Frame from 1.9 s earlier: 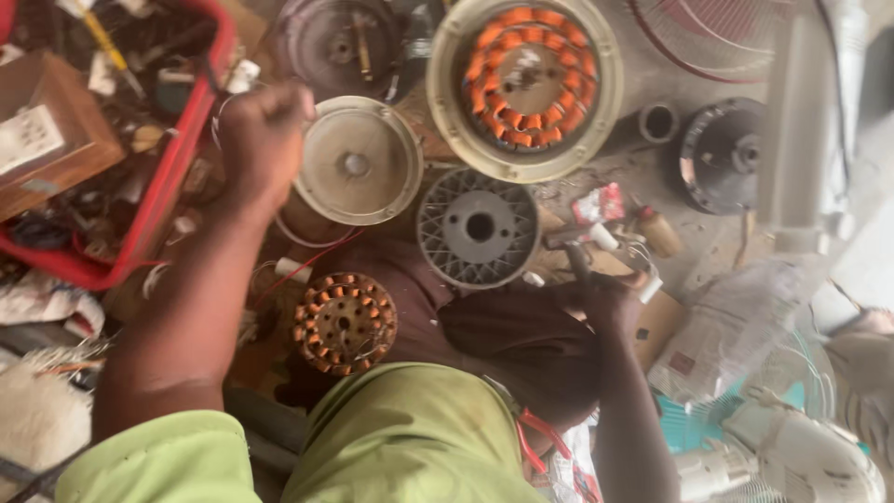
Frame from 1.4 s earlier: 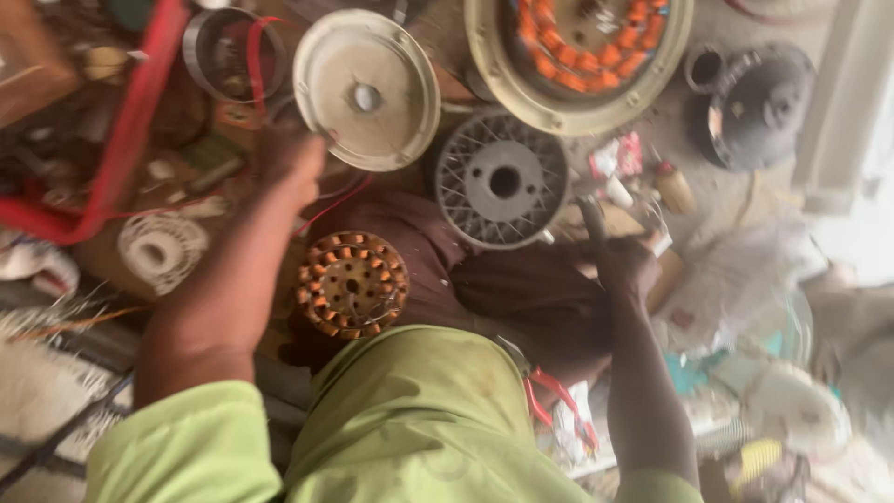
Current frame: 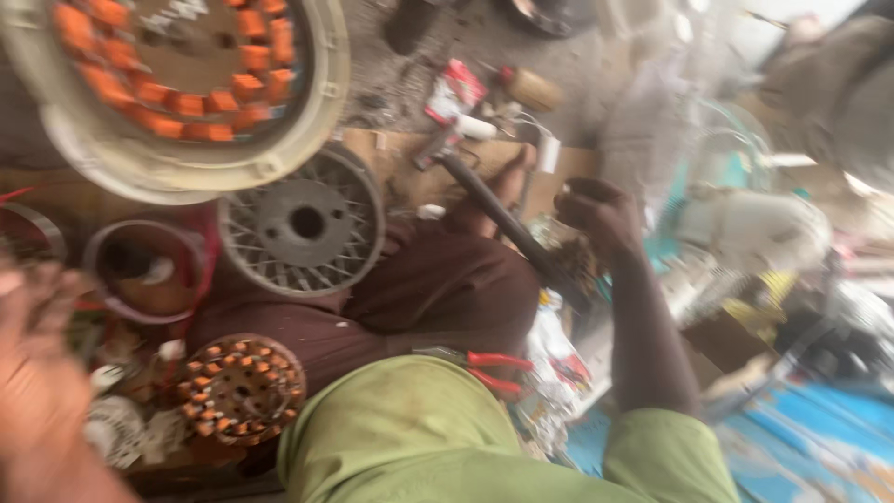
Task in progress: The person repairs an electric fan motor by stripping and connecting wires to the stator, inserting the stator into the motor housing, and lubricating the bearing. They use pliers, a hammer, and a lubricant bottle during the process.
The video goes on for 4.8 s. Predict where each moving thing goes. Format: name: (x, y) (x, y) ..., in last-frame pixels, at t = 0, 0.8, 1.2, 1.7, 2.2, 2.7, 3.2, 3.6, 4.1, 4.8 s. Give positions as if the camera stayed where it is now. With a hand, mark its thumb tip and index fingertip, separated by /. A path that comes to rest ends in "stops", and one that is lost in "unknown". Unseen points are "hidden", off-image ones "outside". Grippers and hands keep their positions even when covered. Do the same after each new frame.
cream round motor cover: (133, 182) (133, 182) (133, 182) (133, 182) (133, 182) (133, 182) (131, 143) (65, 187) (184, 350) (446, 312)
small steel ball bearing: hidden (395, 266) (388, 276) (337, 258) (335, 251) (394, 248) (483, 244) (479, 238) (457, 245) (455, 287)
left hand: (29, 271)/(16, 261) (399, 277)/(398, 248) (379, 274)/(366, 235) (338, 273)/(321, 220) (332, 252)/(328, 226) (229, 244)/(242, 232) (195, 163)/(183, 162) (82, 251)/outside (117, 446)/(75, 389) (384, 328)/(379, 271)
right hand: (560, 189)/(559, 174) (421, 269)/(403, 249) (388, 325)/(392, 247) (403, 365)/(387, 251) (400, 292)/(392, 258) (400, 265)/(401, 250) (493, 264)/(478, 226) (499, 258)/(488, 213) (474, 277)/(468, 223) (468, 292)/(459, 273)

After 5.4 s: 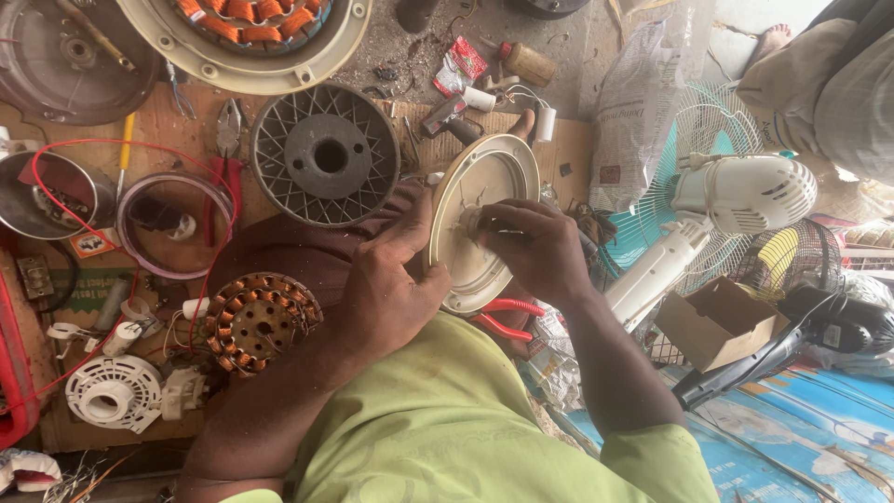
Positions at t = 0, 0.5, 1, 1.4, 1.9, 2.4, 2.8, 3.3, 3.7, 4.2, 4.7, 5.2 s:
cream round motor cover: (482, 224) (481, 223) (431, 221) (373, 268) (471, 102) outside outside outside stops
small steel ball bearing: (475, 225) (453, 223) (431, 220) (373, 271) (469, 108) outside outside outside outside outside stops
hammer with dark handle: (454, 123) (454, 123) (454, 123) (454, 123) (454, 123) (454, 123) (454, 123) (502, 122) (568, 162) outside (534, 46) (529, 58)
short dark metal pipe: (416, 14) (416, 14) (416, 14) outside outside hidden hidden hidden hidden hidden hidden hidden
left hand: (437, 262)/(434, 181) (437, 255)/(438, 203) (379, 264)/(371, 226) (317, 325)/(313, 280) (418, 163)/(419, 137) outside outside (457, 21)/outside outside outside outside outside
right hand: (483, 239)/(481, 219) (471, 237)/(477, 222) (488, 56)/(503, 27) outside (490, 42)/(496, 21) (499, 27)/(498, 13) outside (478, 168)/(498, 158) (568, 214)/(556, 194) (541, 91)/(559, 55) (524, 125)/(536, 83) (518, 112)/(533, 72)

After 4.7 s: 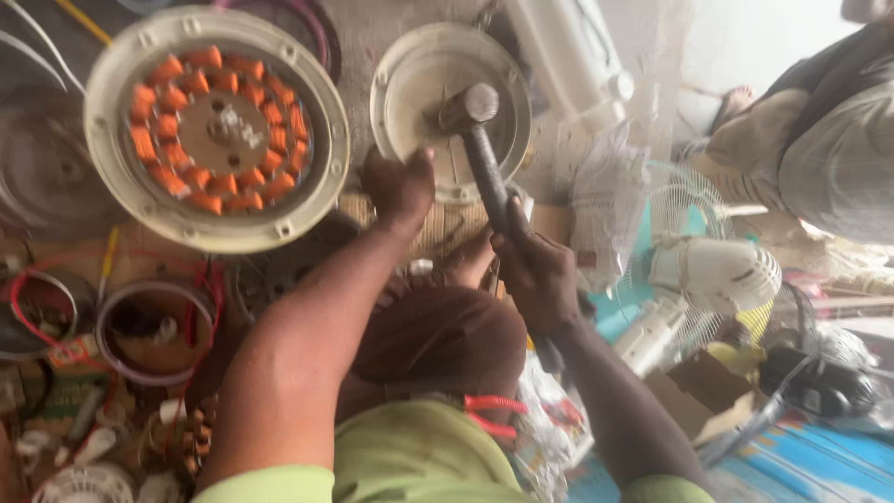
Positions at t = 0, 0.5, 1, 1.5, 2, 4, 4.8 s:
cream round motor cover: (450, 112) (450, 115) (449, 117) (455, 116) (306, 375) hidden (267, 315)
small steel ball bearing: (451, 122) (449, 124) (449, 123) (453, 125) (316, 370) hidden (271, 319)
hammer with dark handle: (501, 210) (496, 212) (507, 200) (608, 270) (454, 256) (463, 270) (463, 270)
small yellow screwdriver: hidden hidden hidden hidden hidden (566, 351) (522, 369)
left hand: (433, 130)/(405, 123) (436, 131)/(407, 130) (434, 127)/(401, 117) (433, 131)/(425, 120) (234, 410)/(242, 376) unknown
right hand: (499, 243)/(510, 202) (494, 230)/(507, 191) (497, 225)/(512, 183) (598, 305)/(615, 262) (465, 269)/(464, 256) (566, 365)/(567, 347) (511, 367)/(507, 346)

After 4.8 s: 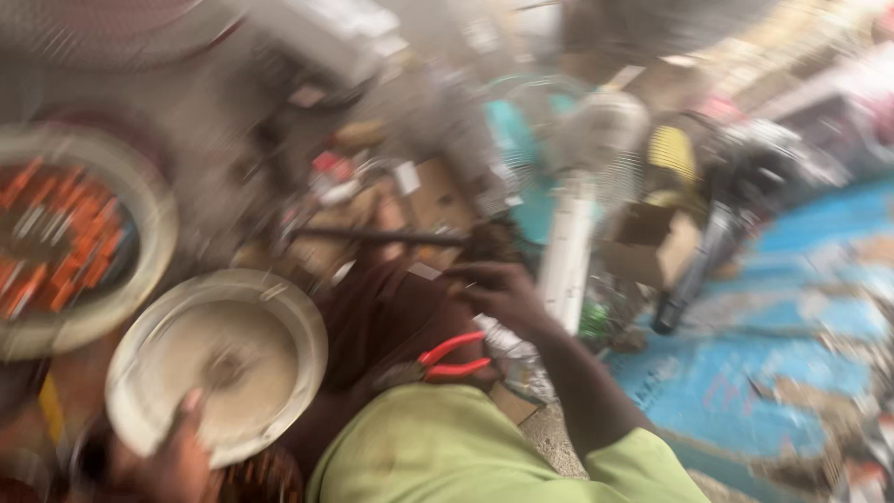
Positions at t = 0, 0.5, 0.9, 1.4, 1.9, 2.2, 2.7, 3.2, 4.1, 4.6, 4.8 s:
cream round motor cover: (218, 367) (315, 326) (323, 326) stops
small steel ball bearing: (223, 369) (313, 329) (321, 328) stops
small yellow screwdriver: (468, 285) (366, 333) (376, 334) (351, 338) (330, 348) (321, 351) (329, 346) (336, 342) (341, 339) (335, 328) hidden
left hand: (176, 381)/(153, 366) (274, 334)/(253, 300) (284, 328)/(260, 299) (285, 328)/(267, 299) (287, 326)/(271, 300) (285, 327)/(271, 305) (285, 326)/(269, 302) (284, 327)/(273, 307) (286, 331)/(263, 303) stops
right hand: (456, 288)/(446, 274) (381, 344)/(368, 326) (377, 344)/(364, 328) (365, 347)/(351, 333) (340, 360)/(325, 345) (329, 366)/(313, 345) (334, 339)/(313, 328) (346, 351)/(337, 340) (341, 349)/(331, 337) (341, 325)/(334, 324) (355, 268)/(343, 264)

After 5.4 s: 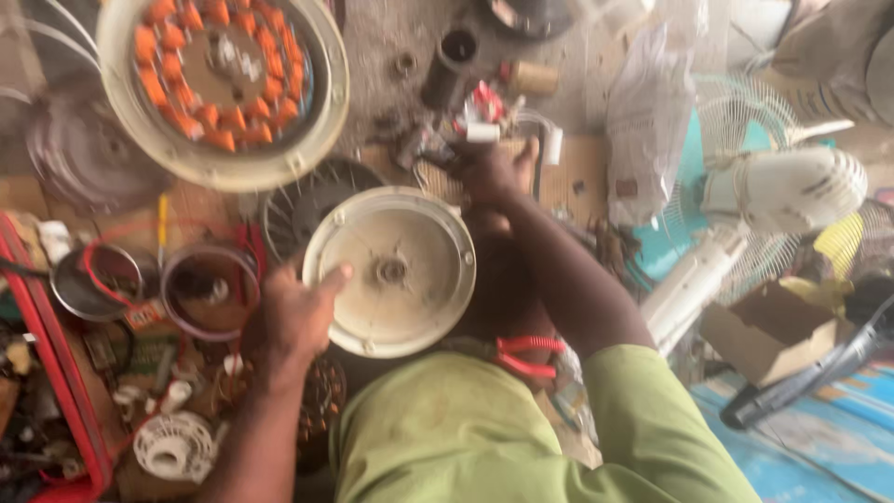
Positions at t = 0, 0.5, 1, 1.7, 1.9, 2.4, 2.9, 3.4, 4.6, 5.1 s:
cream round motor cover: (390, 271) (393, 272) (414, 260) (431, 236) (431, 236) (434, 233) (434, 228) stops
small steel ball bearing: (390, 270) (394, 267) (410, 259) (432, 237) (431, 239) (435, 234) (434, 229) stops
lubricant bottle with red cap: (531, 77) (528, 73) (570, 84) (538, 149) (529, 165) (519, 163) (516, 162) (521, 167) (549, 159) (544, 150)
left hand: (350, 263)/(343, 241) (354, 251)/(345, 233) (365, 253)/(360, 227) (388, 264)/(390, 239) (386, 267)/(378, 228) (386, 266)/(376, 224) (385, 263)/(373, 217) (382, 258)/(369, 210) stops
right hand: (433, 155)/(437, 131) (542, 35)/(526, 54) (580, 48)/(556, 59) (560, 149)/(533, 132) (545, 173)/(528, 145) (533, 176)/(529, 133) (527, 176)/(531, 125) (535, 181)/(532, 139) (564, 177)/(569, 119) (561, 164)/(569, 100)

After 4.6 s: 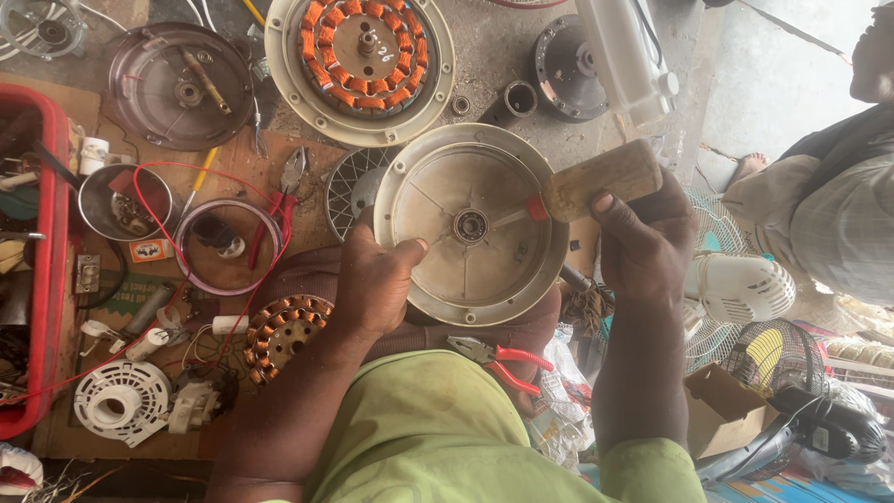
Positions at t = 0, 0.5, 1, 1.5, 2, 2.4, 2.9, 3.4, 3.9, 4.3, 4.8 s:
cream round motor cover: (471, 225) (471, 226) (471, 228) (470, 226) (467, 226) (434, 258) (350, 319) (394, 297) (429, 267) (429, 270) (421, 264)
small steel ball bearing: (471, 226) (471, 228) (471, 229) (470, 226) (467, 226) (438, 260) (358, 316) (399, 295) (428, 268) (428, 270) (420, 266)
lubricant bottle with red cap: (599, 182) (598, 174) (584, 170) (580, 176) (568, 190) (601, 201) (580, 153) (571, 135) stops
left hand: (421, 243)/(420, 199) (422, 245)/(421, 199) (423, 246)/(422, 203) (420, 245)/(422, 201) (419, 243)/(420, 200) (389, 272)/(389, 267) (300, 320)/(289, 286) (339, 299)/(335, 268) (381, 274)/(385, 262) (385, 278)/(384, 275) (380, 279)/(383, 261)
right hand: (604, 200)/(613, 162) (604, 190)/(616, 148) (591, 185)/(601, 147) (588, 195)/(594, 154) (571, 205)/(580, 167) (626, 195)/(601, 191) (584, 142)/(565, 153) (591, 136)/(574, 141) (602, 201)/(605, 194) (594, 218)/(601, 206) (505, 274)/(490, 254)

